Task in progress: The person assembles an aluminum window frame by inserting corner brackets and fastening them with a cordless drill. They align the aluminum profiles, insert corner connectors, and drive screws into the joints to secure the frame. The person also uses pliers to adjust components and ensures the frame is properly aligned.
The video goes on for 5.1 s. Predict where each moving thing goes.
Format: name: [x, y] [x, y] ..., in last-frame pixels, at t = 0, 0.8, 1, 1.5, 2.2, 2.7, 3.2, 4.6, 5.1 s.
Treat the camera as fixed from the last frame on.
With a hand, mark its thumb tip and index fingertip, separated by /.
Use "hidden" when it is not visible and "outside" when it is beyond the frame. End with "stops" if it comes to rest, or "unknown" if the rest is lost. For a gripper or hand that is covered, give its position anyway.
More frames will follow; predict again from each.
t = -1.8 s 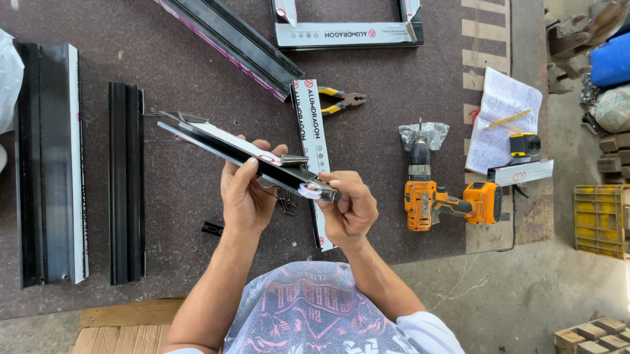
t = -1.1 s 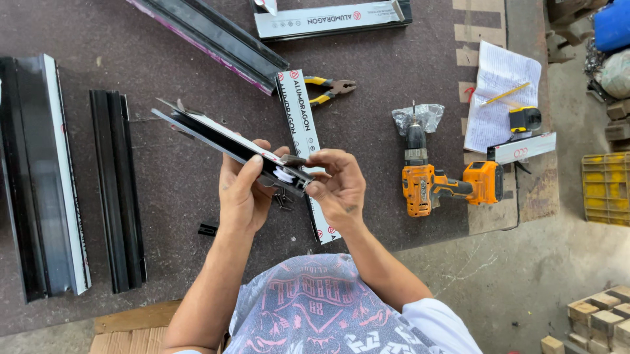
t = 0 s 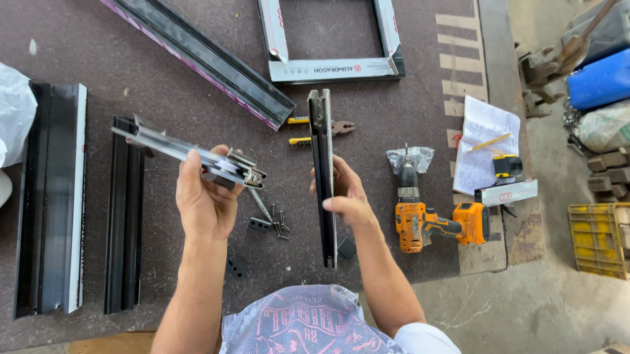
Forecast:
black aluminum roller rail with white film: [187, 154] [214, 86] [222, 90] [257, 118] [255, 74] [283, 121] [275, 113] [269, 74] [348, 57]
short aluminum profile with ALUMDRAGON film: [323, 177] [312, 185] [311, 186] [324, 201] [300, 181] [301, 164] [291, 146] [304, 166] [356, 175]
white roller wheel in metal bracket: [234, 169] [257, 113] [262, 123] [299, 165] [286, 136] [281, 114] hidden [287, 99] [372, 113]
black plastic end cap: [235, 265] [235, 265] [235, 265] [235, 265] [235, 265] [235, 265] [235, 265] [349, 259] [405, 157]
left hand: [190, 154]/[201, 155] [203, 74]/[235, 87] [212, 79]/[248, 95] [266, 127]/[271, 111] [268, 107]/[284, 99] [260, 103]/[277, 101] [252, 95]/[281, 107] [260, 81]/[280, 74] [362, 89]/[352, 80]
right hand: [330, 204]/[321, 157] [305, 204]/[313, 176] [305, 207]/[314, 177] [311, 213]/[316, 196] [292, 180]/[310, 155] [291, 215]/[305, 202] [250, 256]/[242, 231] [346, 302]/[353, 240] [400, 186]/[417, 138]

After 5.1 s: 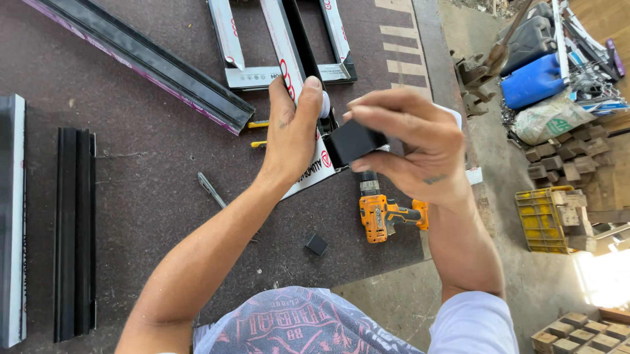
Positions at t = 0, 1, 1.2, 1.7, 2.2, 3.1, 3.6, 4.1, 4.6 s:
black aluminum roller rail with white film: [295, 54] [291, 41] [290, 39] [290, 74] [278, 73] [250, 69] [240, 58] [198, 63] [193, 96]
short aluminum profile with ALUMDRAGON film: [317, 169] [312, 173] [312, 170] [300, 164] [302, 173] [305, 189] [301, 189] [282, 192] [255, 178]
orange cordless drill: [385, 213] [385, 213] [385, 213] [385, 213] [385, 213] [385, 213] [385, 213] [385, 213] [382, 231]
white roller wheel in metal bracket: [325, 106] [323, 105] [324, 103] [296, 92] [291, 99] [279, 114] [278, 112] [238, 113] [197, 102]
black plastic end cap: [354, 141] [337, 147] [336, 148] [313, 135] [308, 138] [296, 145] [296, 145] [258, 148] [226, 132]
small dark screw: hidden hidden hidden hidden hidden [341, 198] [328, 189] hidden hidden
left hand: [310, 82]/[304, 78] [309, 84]/[305, 82] [308, 82]/[304, 78] [278, 76]/[281, 74] unknown
right hand: [352, 168]/[359, 118] [341, 175]/[337, 147] [339, 175]/[332, 146] [351, 190]/[359, 167] [255, 240]/[253, 231] [338, 212]/[352, 205] [318, 199]/[340, 176] [365, 246]/[365, 205] [388, 257]/[380, 200]

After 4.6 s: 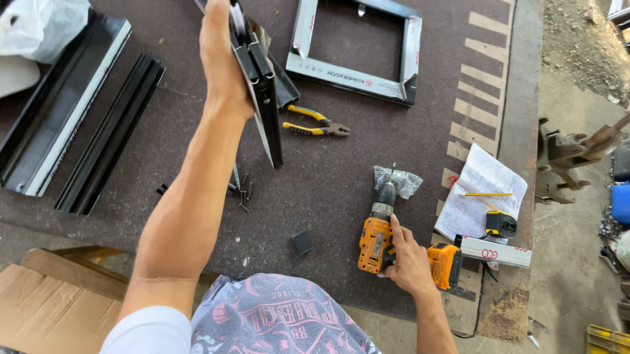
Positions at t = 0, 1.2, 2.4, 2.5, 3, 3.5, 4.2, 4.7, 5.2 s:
black aluminum roller rail with white film: [236, 15] outside outside outside [272, 25] [296, 32] [301, 40] stops
short aluminum profile with ALUMDRAGON film: [266, 113] [278, 120] [281, 126] [283, 127] [310, 155] [323, 184] stops
orange cordless drill: [384, 246] [353, 272] [351, 269] [351, 268] [342, 292] [337, 293] [338, 299] stops
white roller wheel in metal bracket: [238, 22] [260, 33] [273, 40] [276, 41] [303, 102] [321, 130] [324, 133] stops
black plastic end cap: [255, 62] [278, 79] [291, 88] [293, 90] [314, 151] [325, 182] stops
left hand: outside/[239, 25] [234, 4]/[252, 10] [249, 10]/[263, 13] [253, 12]/[266, 17] [283, 75]/[285, 56] [307, 108]/[308, 79] [309, 112]/[311, 84] [310, 115]/[312, 87] [310, 113]/[310, 82]
right hand: [382, 278]/[394, 216] [334, 270]/[364, 261] [327, 266]/[352, 257] [327, 265]/[349, 258] [339, 286]/[350, 268] [338, 290]/[349, 279] [342, 294]/[360, 280] [343, 292]/[360, 278] [351, 285]/[361, 277]

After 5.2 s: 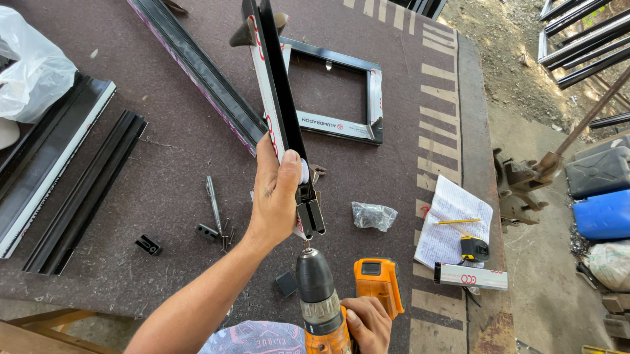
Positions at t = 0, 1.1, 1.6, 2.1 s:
black aluminum roller rail with white film: [278, 96] [288, 91] [280, 87] [245, 83]
short aluminum profile with ALUMDRAGON film: [308, 219] [315, 206] [311, 204] [263, 176]
orange cordless drill: [327, 328] [336, 322] [333, 321] [344, 334]
white roller wheel in metal bracket: [303, 173] [311, 161] [305, 159] [252, 118]
black plastic end cap: [310, 217] [319, 204] [313, 202] [256, 158]
left hand: [288, 156]/[288, 131] [300, 144]/[298, 123] [293, 142]/[292, 121] [239, 102]/[247, 109]
right hand: [339, 317]/[348, 306] [341, 317]/[356, 293] [337, 315]/[354, 294] [354, 325]/[367, 306]

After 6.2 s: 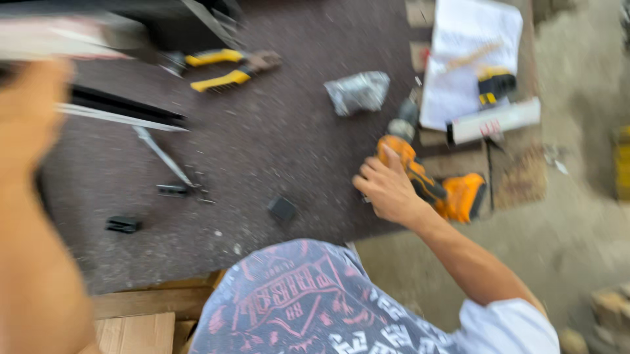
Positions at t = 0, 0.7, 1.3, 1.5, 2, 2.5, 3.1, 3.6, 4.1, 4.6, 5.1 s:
black aluminum roller rail with white film: hidden [150, 99] [190, 107] [190, 106] [190, 105] [186, 88] [192, 109] [181, 106] [76, 66] [69, 63] [73, 108]
short aluminum profile with ALUMDRAGON film: hidden [97, 132] outside outside outside outside outside outside outside outside outside
long narrow black aluminum profile with white film: hidden outside outside outside outside outside outside outside outside [53, 203] [17, 198]
orange cordless drill: [413, 172] [400, 192] stops
white roller wheel in metal bracket: hidden hidden hidden hidden hidden hidden [23, 31] outside outside outside outside
white roller wheel in metal bracket: hidden [379, 159] [372, 166] [374, 162] [358, 165] [352, 158] [310, 148] [284, 141] [208, 117] [191, 132] [195, 179]
right hand: [368, 196]/[354, 183] [377, 183]/[393, 145] [370, 186]/[401, 159] [370, 181]/[401, 156] [349, 183]/[378, 167] [342, 176]/[368, 157] [364, 163]/[317, 97] [249, 173]/[278, 146] [179, 148]/[200, 67] [172, 183]/[184, 95] [181, 229]/[177, 148]

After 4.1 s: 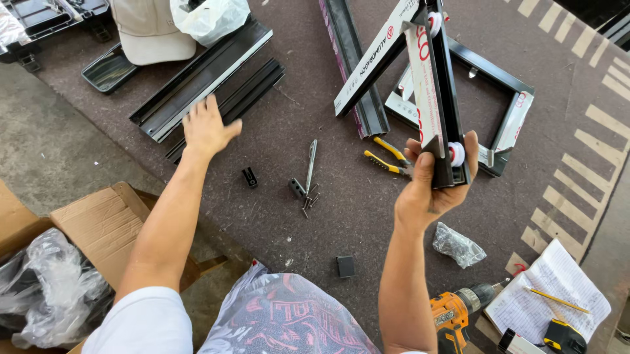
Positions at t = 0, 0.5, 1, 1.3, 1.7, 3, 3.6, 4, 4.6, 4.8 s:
black aluminum roller rail with white film: [435, 93] [452, 93] [453, 106] [429, 145] [420, 133] [430, 45] [438, 48] [446, 45] [449, 38] [448, 40]
short aluminum profile with ALUMDRAGON film: [376, 57] [407, 59] [426, 65] hidden hidden [398, 17] [397, 27] [402, 28] [415, 37] [415, 42]
long narrow black aluminum profile with white film: [231, 108] [289, 122] [345, 109] [387, 112] [388, 116] [445, 164] [450, 157] [457, 156] [461, 161] [463, 163]
white roller wheel in metal bracket: [434, 24] [468, 29] [478, 39] hidden hidden outside outside outside outside outside
white roller wheel in metal bracket: [456, 155] [452, 153] [444, 170] [426, 179] [419, 166] [451, 93] [458, 97] [470, 94] hidden hidden
black plastic end cap: [453, 10] outside [490, 2] hidden hidden outside outside outside outside outside
left hand: [237, 117]/[210, 88] [274, 160]/[282, 140] [323, 152]/[366, 157] [375, 118]/[406, 136] [376, 106]/[412, 129] [436, 78]/[435, 60] [445, 86]/[440, 66] [455, 87]/[453, 67] [498, 100]/[487, 108] [491, 104]/[484, 114]
right hand: [428, 154]/[476, 135] [417, 163]/[464, 138] [406, 184]/[453, 152] [401, 187]/[445, 148] [412, 226]/[460, 189] [420, 153]/[461, 139] [430, 144]/[471, 130] [440, 145]/[480, 130] [441, 150]/[483, 140] [445, 152]/[483, 144]

